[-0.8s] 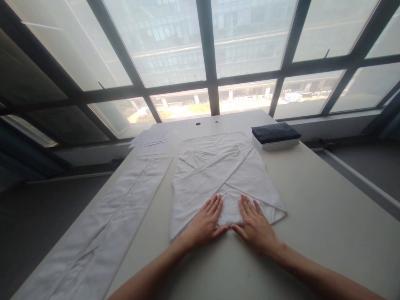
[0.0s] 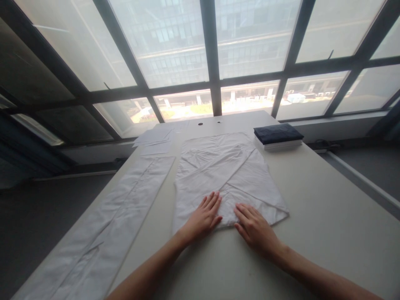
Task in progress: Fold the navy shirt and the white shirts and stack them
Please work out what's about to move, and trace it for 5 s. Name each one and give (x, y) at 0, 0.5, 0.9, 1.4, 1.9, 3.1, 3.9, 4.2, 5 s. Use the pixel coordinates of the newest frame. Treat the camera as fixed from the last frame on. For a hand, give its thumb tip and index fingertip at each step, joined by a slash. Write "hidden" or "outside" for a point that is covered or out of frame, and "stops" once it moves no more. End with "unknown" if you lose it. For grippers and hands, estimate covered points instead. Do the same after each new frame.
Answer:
white shirt: (223, 179) (223, 178) (224, 179) (236, 187) (244, 193) (245, 199) (238, 204) stops
left hand: (222, 216)/(224, 196) (211, 203)/(216, 191) (191, 191)/(192, 193) (210, 210)/(213, 210) (202, 163)/(204, 158) (186, 204)/(187, 195) (184, 217)/(186, 202) (180, 213)/(180, 197) (182, 215)/(184, 200)
right hand: (238, 223)/(232, 210) (238, 230)/(227, 221) (233, 233)/(225, 221) (272, 224)/(271, 229) (298, 219)/(293, 209) (301, 198)/(287, 190) (286, 195)/(278, 185) (293, 193)/(286, 183) (301, 189)/(293, 180)

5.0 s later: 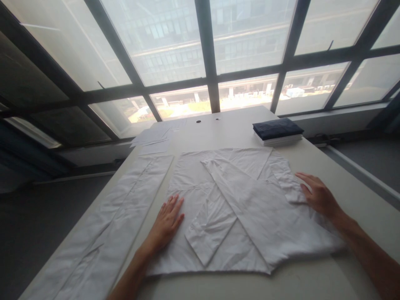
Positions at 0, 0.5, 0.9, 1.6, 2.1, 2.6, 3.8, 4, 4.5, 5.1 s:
left hand: (182, 214)/(183, 199) (181, 214)/(182, 199) (180, 213)/(182, 199) (181, 213)/(182, 199) (181, 214)/(182, 200) (181, 214)/(183, 199) (181, 212)/(184, 198) (183, 219)/(189, 208) (179, 256)/(185, 244) (147, 271)/(156, 269)
right hand: (301, 185)/(293, 175) (314, 180)/(309, 177) (309, 189)/(303, 190) (316, 169)/(308, 168) (304, 157)/(295, 155) (273, 178)/(274, 168) (282, 176)/(280, 167) (285, 178)/(281, 169) (300, 223)/(296, 219) (321, 248)/(313, 237)

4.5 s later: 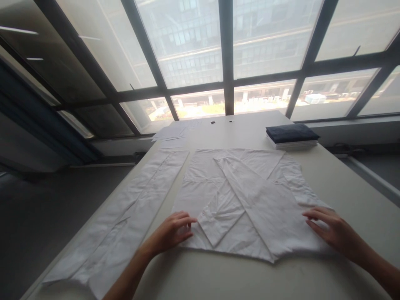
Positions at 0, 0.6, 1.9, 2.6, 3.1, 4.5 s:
white shirt: (247, 197) (245, 198) (247, 179) (246, 179) (249, 180) (233, 179)
left hand: (192, 233)/(198, 225) (165, 240)/(173, 240) (196, 180)/(197, 173) (239, 196)/(242, 183) (198, 192)/(197, 180) (242, 193)/(244, 179)
right hand: (307, 222)/(303, 218) (327, 249)/(319, 238) (294, 183)/(294, 180) (246, 195)/(242, 182) (246, 195)/(241, 182) (289, 182)/(284, 168)

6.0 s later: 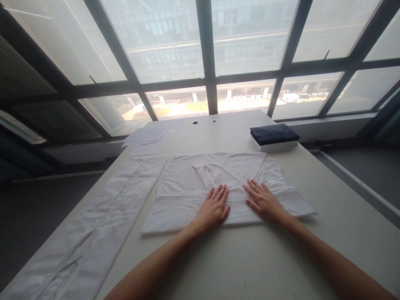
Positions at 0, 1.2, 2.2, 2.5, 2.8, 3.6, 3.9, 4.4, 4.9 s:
white shirt: (222, 190) (219, 192) (219, 192) (223, 190) (224, 191) (233, 205) (229, 205) stops
left hand: (229, 207)/(229, 190) (229, 206)/(229, 190) (229, 206)/(229, 189) (204, 206)/(205, 189) (174, 212)/(173, 195) (168, 211)/(168, 193) (175, 168)/(175, 163) (182, 164)/(181, 162) (179, 161)/(177, 161)
right hand: (247, 200)/(243, 186) (235, 211)/(231, 192) unknown

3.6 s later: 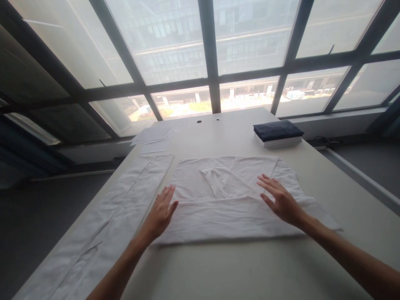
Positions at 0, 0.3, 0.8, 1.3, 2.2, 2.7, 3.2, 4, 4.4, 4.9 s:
white shirt: (238, 197) (233, 199) (231, 200) (231, 199) (235, 205) (237, 205) (239, 202) (240, 203) (237, 204) (235, 211)
left hand: (176, 203)/(175, 187) (182, 164)/(181, 160) (188, 160)/(187, 159) (185, 157)/(183, 157) (175, 194)/(175, 193) (192, 187)/(196, 182) (219, 185)/(221, 174) (183, 182)/(183, 173) (181, 200)/(186, 186) (171, 211)/(174, 208)
right hand: (262, 194)/(255, 182) (273, 157)/(270, 153) (266, 158)/(264, 156) (268, 156)/(265, 156) (284, 178)/(281, 179) (274, 178)/(269, 177) (237, 184)/(234, 173) (237, 184)/(233, 173) (265, 182)/(258, 174) (275, 189)/(271, 185)

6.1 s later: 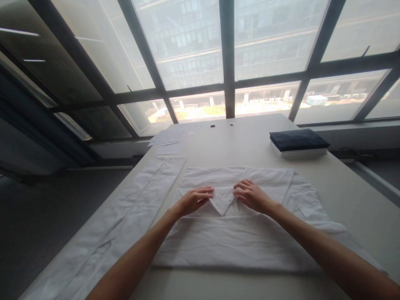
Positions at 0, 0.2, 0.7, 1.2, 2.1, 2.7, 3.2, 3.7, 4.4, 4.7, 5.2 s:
white shirt: (248, 217) (247, 216) (248, 216) (248, 216) (247, 216) (243, 216) (246, 218) (247, 226) (248, 223) stops
left hand: (209, 199)/(216, 198) (209, 205)/(217, 202) (215, 209)/(219, 191) (225, 213)/(231, 197) (222, 215)/(224, 194) (195, 172)/(196, 166) (185, 172)/(186, 172) (181, 207)/(183, 207) (232, 192)/(237, 185) (240, 205)/(242, 189) (198, 198)/(197, 186)
right hand: (238, 196)/(234, 197) (238, 196)/(237, 199) (233, 210)/(226, 195) (234, 217)/(234, 220) (251, 182)/(248, 180) (280, 171)/(276, 167) (291, 172)/(288, 172) (303, 202)/(298, 204) (247, 185)/(244, 177) (242, 196)/(239, 184) unknown

